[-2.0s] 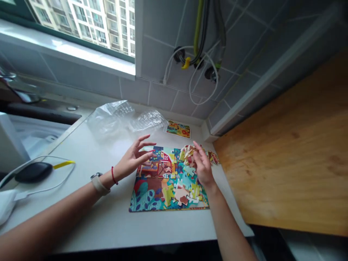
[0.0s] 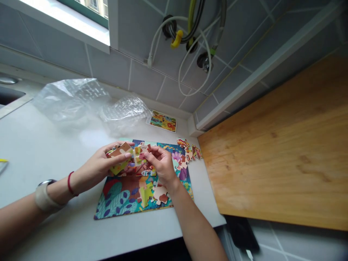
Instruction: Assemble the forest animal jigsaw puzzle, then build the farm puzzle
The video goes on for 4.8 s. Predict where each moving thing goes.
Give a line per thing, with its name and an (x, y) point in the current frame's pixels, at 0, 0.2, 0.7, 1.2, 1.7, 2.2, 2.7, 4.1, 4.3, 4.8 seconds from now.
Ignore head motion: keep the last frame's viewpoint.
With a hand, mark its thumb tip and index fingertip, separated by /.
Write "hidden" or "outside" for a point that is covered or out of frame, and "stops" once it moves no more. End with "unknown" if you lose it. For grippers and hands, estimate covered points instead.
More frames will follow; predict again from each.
brown and green bunch of puzzle pieces: (132, 154) (133, 154) (133, 156) (136, 154) (131, 155) (133, 154) (137, 152) (140, 156) (135, 154) (139, 152)
left hand: (133, 154)/(133, 146) (128, 144)/(130, 147) (134, 156)/(138, 156) (129, 160)/(136, 143) (134, 160)/(135, 150) (132, 158)/(136, 143) (130, 155)/(135, 141) (121, 163)/(132, 137) (127, 161)/(135, 141) (131, 157)/(134, 145)
right hand: (144, 152)/(145, 151) (144, 153)/(145, 153) (139, 157)/(144, 159) (150, 149)/(156, 146) (137, 159)/(140, 156) (141, 155)/(145, 150) (149, 148)/(152, 147) (149, 148)/(151, 146) (143, 151)/(144, 150) (150, 147)/(152, 146)

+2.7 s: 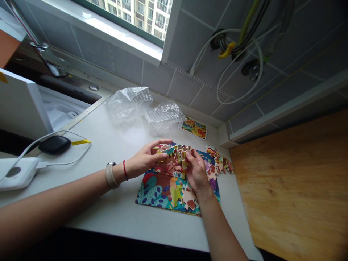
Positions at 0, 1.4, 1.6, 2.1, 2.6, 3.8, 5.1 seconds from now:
brown and green bunch of puzzle pieces: (174, 153) (177, 157) (173, 155) (176, 154) (176, 153) (173, 155) (167, 157)
left hand: (170, 155)/(172, 142) (162, 161)/(171, 139) (168, 160)/(173, 143) (171, 157)/(171, 146) (172, 157)/(171, 146) (171, 153)/(171, 145) (174, 164)/(174, 147)
right hand: (186, 152)/(187, 151) (186, 151)/(187, 150) (180, 154)/(179, 152) (188, 151)/(187, 150) (191, 150)/(191, 149) (185, 152)/(186, 152) (174, 158)/(173, 149)

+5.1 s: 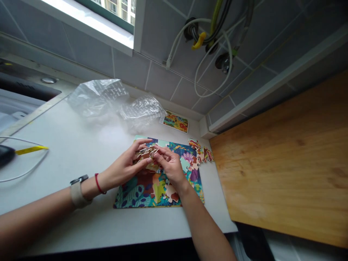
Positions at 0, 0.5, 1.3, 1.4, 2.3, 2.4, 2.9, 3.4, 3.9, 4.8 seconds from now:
brown and green bunch of puzzle pieces: (147, 154) (148, 159) (205, 137) (207, 140) hidden hidden hidden hidden hidden hidden
red and white puzzle section with teal back: (202, 152) (202, 152) (202, 152) (202, 152) (199, 150) (199, 150) (196, 150) (197, 142) (191, 138) (191, 138)
left hand: (154, 160)/(154, 143) (152, 168)/(152, 143) (147, 157)/(153, 147) (147, 155)/(153, 147) (146, 156)/(154, 156) stops
right hand: (154, 154)/(153, 146) (147, 161)/(151, 149) (200, 134)/(202, 130) (203, 138)/(203, 135) (204, 164)/(202, 155) (203, 163)/(203, 155) (202, 152)/(206, 157) (202, 154)/(201, 149) (201, 158)/(201, 153) (207, 164)/(202, 158)

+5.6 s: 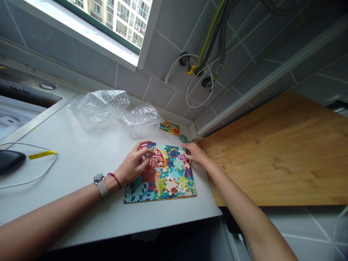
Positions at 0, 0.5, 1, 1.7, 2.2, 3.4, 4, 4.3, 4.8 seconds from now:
right hand: (185, 153)/(182, 145) (191, 159)/(193, 156) (194, 163)/(196, 157) (186, 181)/(186, 172) (189, 166)/(187, 158) (185, 161)/(186, 154) (184, 162)/(185, 156) (184, 163)/(184, 157) (198, 164)/(195, 162)

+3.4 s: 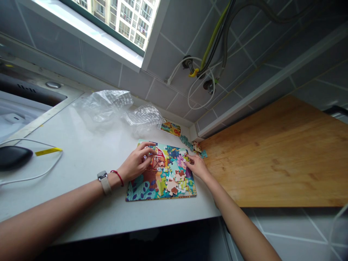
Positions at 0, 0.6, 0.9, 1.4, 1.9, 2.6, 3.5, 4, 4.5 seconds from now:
left hand: (153, 154)/(157, 157) (153, 154)/(156, 156) (153, 154)/(156, 157) (152, 155)/(156, 157) (156, 162)/(158, 164) (158, 163)/(159, 152) (159, 165)/(161, 154) stops
right hand: (185, 161)/(186, 155) (184, 162)/(185, 157) (184, 163)/(185, 158) (198, 165)/(195, 163) (200, 167)/(195, 170) (208, 170)/(199, 174) (199, 168)/(197, 167) (200, 168)/(196, 168) (200, 174)/(195, 168)

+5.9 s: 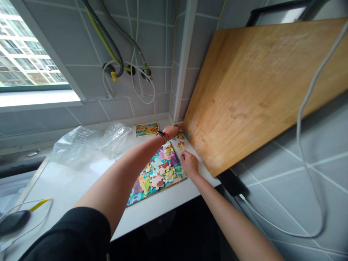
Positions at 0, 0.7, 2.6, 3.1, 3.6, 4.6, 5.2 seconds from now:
pink and yellow puzzle section: hidden (130, 164) (122, 175) (123, 176) (126, 180) (127, 172) (183, 159)
left hand: (180, 134)/(179, 130) (131, 165)/(139, 159) (119, 177)/(122, 165) (122, 176)/(122, 162) (121, 177)/(123, 163) (116, 179)/(122, 165) (113, 179)/(120, 170)
right hand: (183, 156)/(180, 157) (183, 157)/(180, 158) (133, 172)/(141, 166) (132, 173)/(137, 165) (133, 184)/(135, 172) (129, 170)/(140, 159) (181, 160)/(188, 149)

